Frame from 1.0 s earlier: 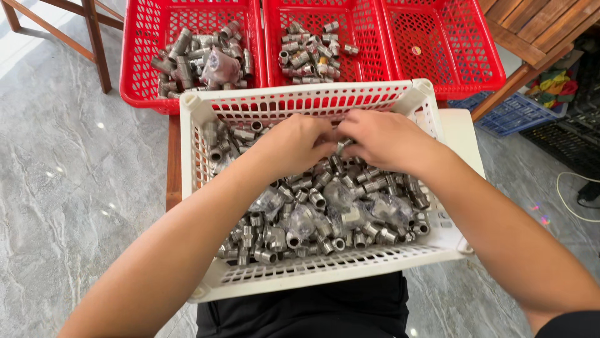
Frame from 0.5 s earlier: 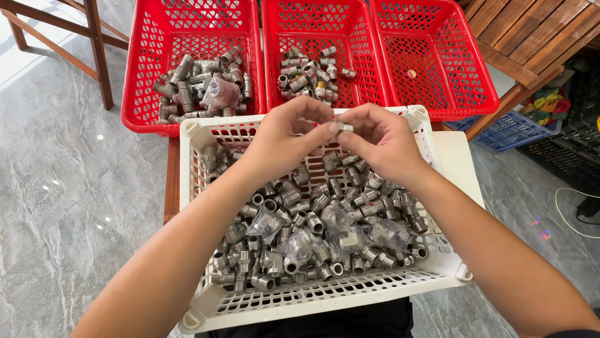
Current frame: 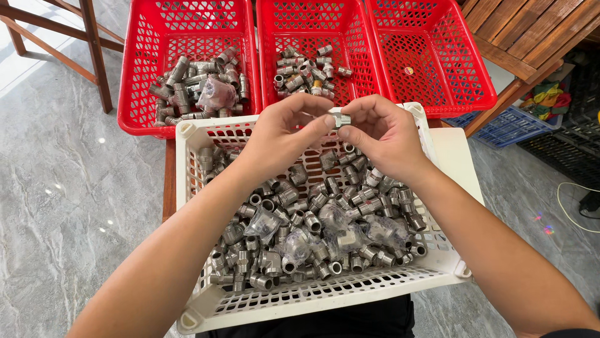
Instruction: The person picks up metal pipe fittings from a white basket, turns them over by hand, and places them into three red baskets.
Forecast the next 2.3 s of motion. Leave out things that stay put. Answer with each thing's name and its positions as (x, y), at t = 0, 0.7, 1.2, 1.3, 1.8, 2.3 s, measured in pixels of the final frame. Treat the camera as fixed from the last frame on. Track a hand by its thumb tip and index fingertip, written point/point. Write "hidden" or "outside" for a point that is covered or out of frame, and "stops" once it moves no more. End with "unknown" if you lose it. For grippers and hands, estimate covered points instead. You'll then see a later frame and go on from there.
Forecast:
left hand: (332, 122)/(332, 110) (336, 128)/(334, 111) (333, 123)/(333, 110) (335, 126)/(334, 112) (339, 132)/(336, 113) (338, 141)/(333, 127)

